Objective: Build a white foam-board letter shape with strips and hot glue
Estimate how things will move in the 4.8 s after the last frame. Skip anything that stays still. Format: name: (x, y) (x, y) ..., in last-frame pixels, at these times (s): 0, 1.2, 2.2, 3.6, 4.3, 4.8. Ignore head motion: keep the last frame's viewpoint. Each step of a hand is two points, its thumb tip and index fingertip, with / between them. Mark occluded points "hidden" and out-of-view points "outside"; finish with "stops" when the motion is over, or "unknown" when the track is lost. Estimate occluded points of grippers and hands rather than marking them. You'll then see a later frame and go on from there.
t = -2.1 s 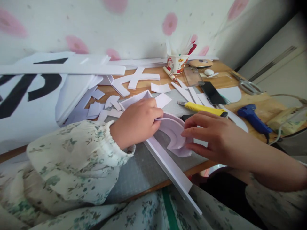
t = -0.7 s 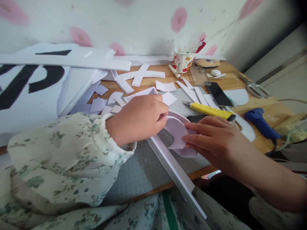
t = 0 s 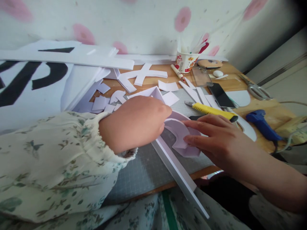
curved white foam-board strip: (178, 130) (176, 129) (172, 126) (168, 127) (148, 150) (118, 175)
yellow utility knife: (213, 112) (213, 112) (213, 112) (207, 165) hidden (98, 222)
left hand: (159, 120)/(157, 123) (156, 118)/(153, 123) (157, 119)/(148, 124) (157, 119)/(150, 124) (104, 151)/(94, 172) (89, 185)/(90, 193)
right hand: (194, 142)/(186, 144) (188, 137)/(189, 146) (185, 139)/(188, 146) (198, 145)/(181, 127) unknown

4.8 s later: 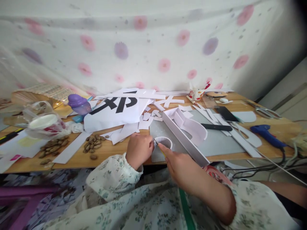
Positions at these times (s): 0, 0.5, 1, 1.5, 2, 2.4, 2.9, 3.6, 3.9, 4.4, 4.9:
yellow utility knife: (161, 147) (163, 151) (166, 155) (165, 145) (164, 139) (162, 151) (162, 151) (163, 153) stops
right hand: (170, 162)/(160, 145) (171, 164)/(160, 150) (174, 162)/(162, 147) (165, 140)/(161, 128) (168, 147)/(163, 131) (169, 161)/(161, 146) (169, 162)/(160, 146) (169, 160)/(161, 146) (169, 161)/(161, 146) (169, 164)/(160, 148) (168, 161)/(160, 149)

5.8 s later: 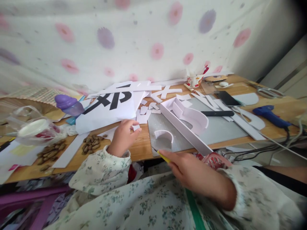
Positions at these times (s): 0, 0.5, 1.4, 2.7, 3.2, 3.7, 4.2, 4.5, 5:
curved white foam-board strip: (165, 135) (183, 137) (218, 111) (219, 120) (223, 126) (228, 117) (228, 118) (228, 119) (225, 120)
yellow utility knife: (164, 157) (189, 144) (237, 119) (231, 124) (232, 116) (265, 132) (253, 140) (254, 140) (253, 143)
left hand: (140, 129)/(139, 124) (171, 129)/(166, 134) (230, 115)/(221, 104) (221, 121)/(226, 110) (225, 122)/(229, 114) (219, 117)/(226, 107) (223, 119)/(228, 109) (226, 122)/(229, 109) (227, 130)/(229, 111)

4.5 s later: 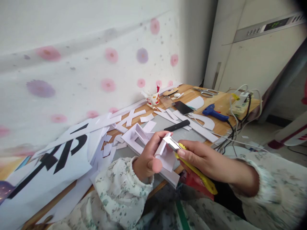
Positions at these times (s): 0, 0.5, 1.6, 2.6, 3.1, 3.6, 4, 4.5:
yellow utility knife: (195, 169) (194, 174) (190, 177) (193, 183) (197, 171) (199, 178) (195, 184) (199, 166)
left hand: (157, 167)/(171, 135) (161, 176)/(171, 137) (163, 185)/(172, 139) (162, 183)/(175, 142) (154, 170)/(172, 142) (162, 173)/(173, 140) (164, 174)/(174, 140) (141, 157)/(168, 134)
right hand: (175, 152)/(181, 162) (174, 158)/(179, 168) (170, 163)/(173, 175) (170, 166)/(172, 177) (178, 150)/(181, 160) (174, 155)/(178, 165) (169, 164)/(171, 175) (184, 140)/(187, 152)

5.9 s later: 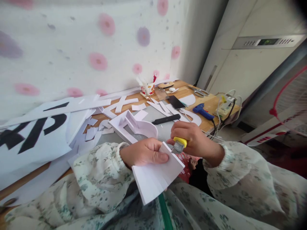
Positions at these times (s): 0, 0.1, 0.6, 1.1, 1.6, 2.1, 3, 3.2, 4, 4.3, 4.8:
curved white foam-board strip: (157, 174) (157, 175) (158, 178) (157, 178) (156, 178) (164, 151) (147, 119) (143, 124) (143, 131) stops
yellow utility knife: (179, 142) (178, 143) (174, 140) (180, 144) (175, 143) (172, 122) (169, 123) stops
left hand: (173, 157)/(173, 168) (173, 156)/(171, 169) (177, 165)/(176, 176) (175, 161)/(175, 172) (176, 168)/(174, 178) (172, 139)/(170, 147) (142, 115)/(144, 116) (137, 117)/(139, 112) (135, 128)/(139, 127) stops
right hand: (168, 141)/(176, 144) (167, 141)/(174, 144) (164, 136)/(171, 140) (168, 142)/(176, 145) (163, 141)/(171, 144) (171, 125)/(172, 123) (158, 123)/(155, 117) (155, 126)/(152, 127) (149, 137)/(150, 138) (147, 139)/(150, 140) (147, 139)/(147, 138)

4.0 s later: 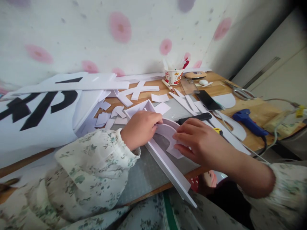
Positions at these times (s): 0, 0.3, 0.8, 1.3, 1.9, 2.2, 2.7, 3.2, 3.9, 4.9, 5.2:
right hand: (176, 144)/(176, 144) (173, 147)/(175, 147) (173, 147)/(171, 143) (173, 144)/(171, 144) (173, 143)/(173, 147) (173, 143)/(172, 147) (173, 143)/(172, 148) (173, 143)/(173, 149) (172, 143)/(175, 151) (172, 143)/(172, 146) (173, 144)/(171, 145)

